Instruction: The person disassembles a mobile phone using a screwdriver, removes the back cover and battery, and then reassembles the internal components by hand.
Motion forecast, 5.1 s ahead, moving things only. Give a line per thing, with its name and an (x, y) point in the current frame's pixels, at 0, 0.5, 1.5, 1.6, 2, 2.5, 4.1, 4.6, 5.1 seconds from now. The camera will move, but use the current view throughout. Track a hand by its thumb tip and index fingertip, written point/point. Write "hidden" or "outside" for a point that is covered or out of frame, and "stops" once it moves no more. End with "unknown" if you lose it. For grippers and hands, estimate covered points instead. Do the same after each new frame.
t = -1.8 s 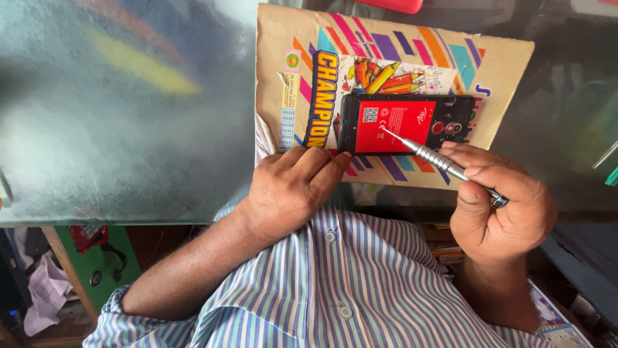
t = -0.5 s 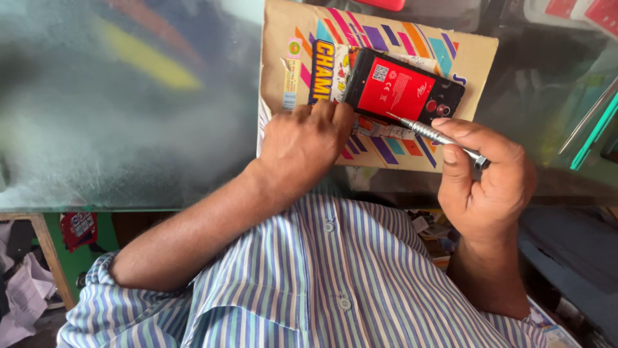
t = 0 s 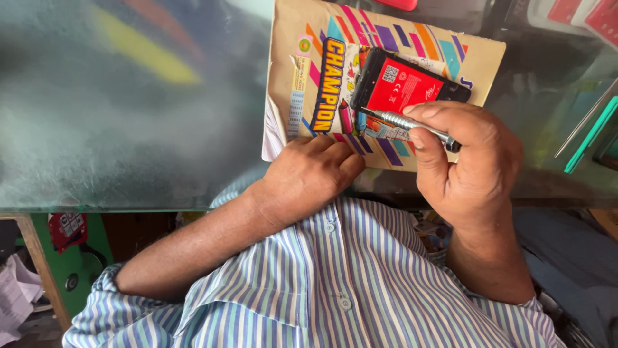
silver precision screwdriver: (410, 125) (382, 118) (378, 112) (375, 110) (390, 106) (391, 110) (451, 144) (434, 146) (408, 134)
left hand: (344, 173)/(351, 164) (346, 173)/(350, 165) (338, 154)/(345, 130) (342, 151)/(350, 124) (334, 149)/(347, 120) (347, 117)/(340, 106) unknown
right hand: (408, 124)/(437, 113) (379, 124)/(394, 109) (380, 118)/(394, 104) (385, 118)/(387, 99) (382, 128)/(392, 92) (398, 125)/(394, 92) (470, 153)/(474, 148) (446, 155)/(462, 149) (410, 141)/(432, 134)

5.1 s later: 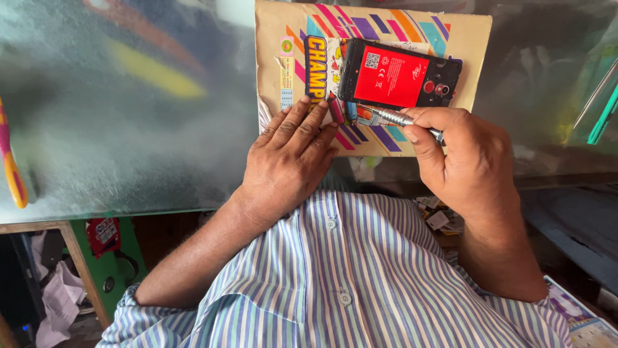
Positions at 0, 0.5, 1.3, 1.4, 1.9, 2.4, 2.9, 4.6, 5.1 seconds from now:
black phone with red battery: (400, 77) (400, 77) (400, 77) (400, 77) (382, 59) (388, 63) (393, 67) stops
silver precision screwdriver: (403, 121) (401, 117) (365, 104) (368, 102) (370, 89) (370, 96) (366, 106) (441, 91) (469, 128)
left hand: (332, 151)/(332, 122) (333, 152)/(332, 123) (330, 149)/(330, 121) (329, 147)/(329, 119) (349, 98)/(344, 75) (353, 101)/(353, 86) (349, 101)/(346, 89) unknown
right hand: (405, 127)/(427, 118) (402, 125)/(422, 114) (377, 116)/(379, 95) (380, 115)/(379, 92) (374, 97)/(370, 53) (377, 100)/(380, 73) (372, 121)/(370, 97) (455, 99)/(460, 94) (478, 135)/(499, 127)

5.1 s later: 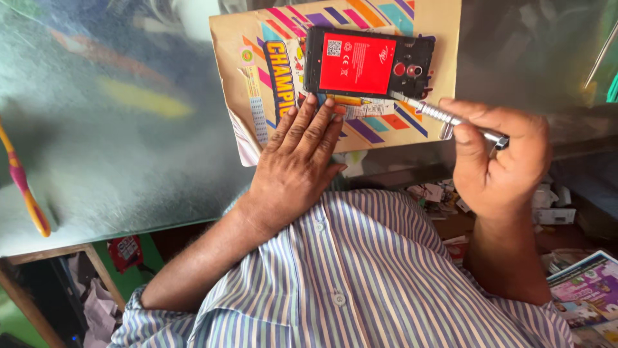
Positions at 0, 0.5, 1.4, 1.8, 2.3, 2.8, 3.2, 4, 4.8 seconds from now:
silver precision screwdriver: (451, 119) (388, 111) (377, 106) (346, 112) (353, 96) (340, 108) (348, 96) (344, 100) (385, 78)
left hand: (341, 168)/(340, 116) (338, 168)/(339, 120) (339, 168)/(341, 120) (340, 167)/(340, 117) (341, 165)/(342, 119) (334, 164)/(338, 119) (326, 126)/(334, 101) (341, 99)/(340, 81) (338, 96)/(333, 86)
right hand: (460, 126)/(485, 114) (384, 109)/(407, 97) (375, 106)/(394, 93) (367, 124)/(355, 110) (362, 93)/(362, 76) (349, 112)/(343, 88) (355, 113)/(354, 73) (358, 111)/(336, 84) (367, 120)/(354, 101)

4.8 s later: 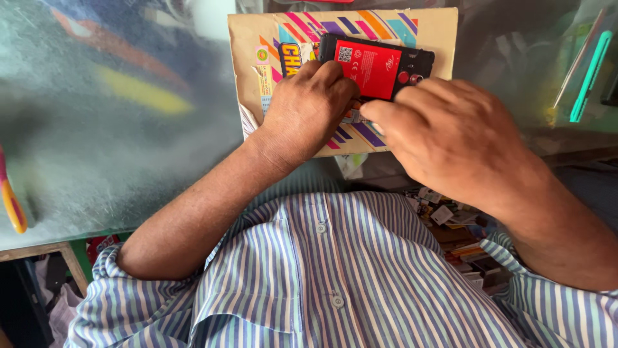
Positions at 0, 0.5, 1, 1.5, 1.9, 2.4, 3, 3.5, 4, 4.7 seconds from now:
black phone with red battery: (375, 70) (377, 71) (377, 71) (377, 71) (377, 71) (377, 71) (377, 71) (358, 72) (363, 76) (362, 75)
silver precision screwdriver: (401, 89) (416, 81) (414, 90) (426, 90) (452, 119) (420, 114) (395, 107) (386, 106) (389, 104) (402, 110)
left hand: (350, 104)/(347, 94) (341, 108)/(348, 91) (337, 75)/(336, 68) (291, 9)/(291, 5) (353, 164)/(361, 115) (353, 166)/(362, 119) (352, 101)/(364, 40) (334, 116)/(336, 41) (317, 103)/(332, 48) (315, 103)/(329, 51)
right hand: (386, 126)/(379, 108) (435, 82)/(432, 79) (433, 91)/(431, 86) (450, 95)/(451, 90) (460, 124)/(481, 115) (417, 114)/(437, 105) (394, 109)/(416, 106) (393, 116)/(405, 100) (403, 102)/(409, 94) (398, 117)/(408, 100)

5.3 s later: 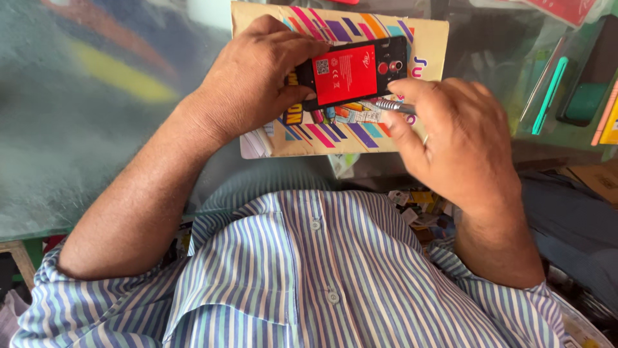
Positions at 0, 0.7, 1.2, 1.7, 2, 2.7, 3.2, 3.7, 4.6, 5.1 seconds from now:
black phone with red battery: (351, 73) (353, 67) (350, 65) (347, 73) (347, 73) (340, 75) (383, 44) (388, 51) (391, 55) (379, 59)
silver precision screwdriver: (396, 106) (386, 106) (389, 106) (437, 112) (434, 115) (432, 149) (365, 151) (376, 141) (385, 139) (383, 136)
left hand: (304, 99)/(323, 46) (348, 112)/(350, 88) (350, 104)/(354, 95) (336, 63)/(343, 57) outside (346, 92)/(334, 46) (361, 48)/(371, 47) (358, 50)/(375, 53) (354, 58)/(378, 51) (343, 66)/(369, 52)
right hand: (394, 111)/(400, 92) (391, 111)/(393, 91) (402, 115)/(401, 98) (453, 112)/(453, 107) (452, 117)/(451, 113) (468, 123)/(455, 116) (377, 114)/(370, 110) (390, 98)/(380, 97) (409, 89)/(393, 95) (400, 88)/(386, 96)

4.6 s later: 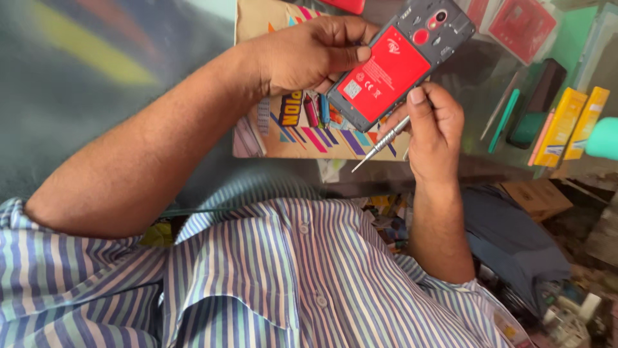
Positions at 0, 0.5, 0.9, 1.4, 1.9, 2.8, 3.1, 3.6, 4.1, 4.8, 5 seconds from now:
black phone with red battery: (399, 60) (387, 63) (374, 67) (364, 64) (356, 58) (355, 50) (355, 51) (352, 50) (348, 42) (342, 21) (339, 22)
silver precision screwdriver: (389, 137) (388, 134) (383, 130) (378, 123) (378, 119) (383, 109) (382, 110) (378, 112) (379, 113) (394, 113) (467, 88)
left hand: (372, 56)/(393, 54) (361, 63)/(384, 53) (350, 72)/(377, 53) (351, 73)/(374, 51) (336, 78)/(360, 47) (332, 55)/(353, 36) (333, 58)/(352, 35) (331, 54)/(352, 35) (333, 39)/(350, 20) (324, 14)/(348, 11) (313, 1)/(349, 16)
right hand: (418, 92)/(400, 97) (409, 90)/(392, 97) (402, 88)/(386, 96) (393, 84)/(378, 89) (390, 74)/(379, 81) (386, 68)/(379, 50) (386, 69)/(380, 48) (387, 67)/(372, 50) (382, 66)/(364, 66) (411, 61)/(401, 56) (496, 64)/(493, 55)

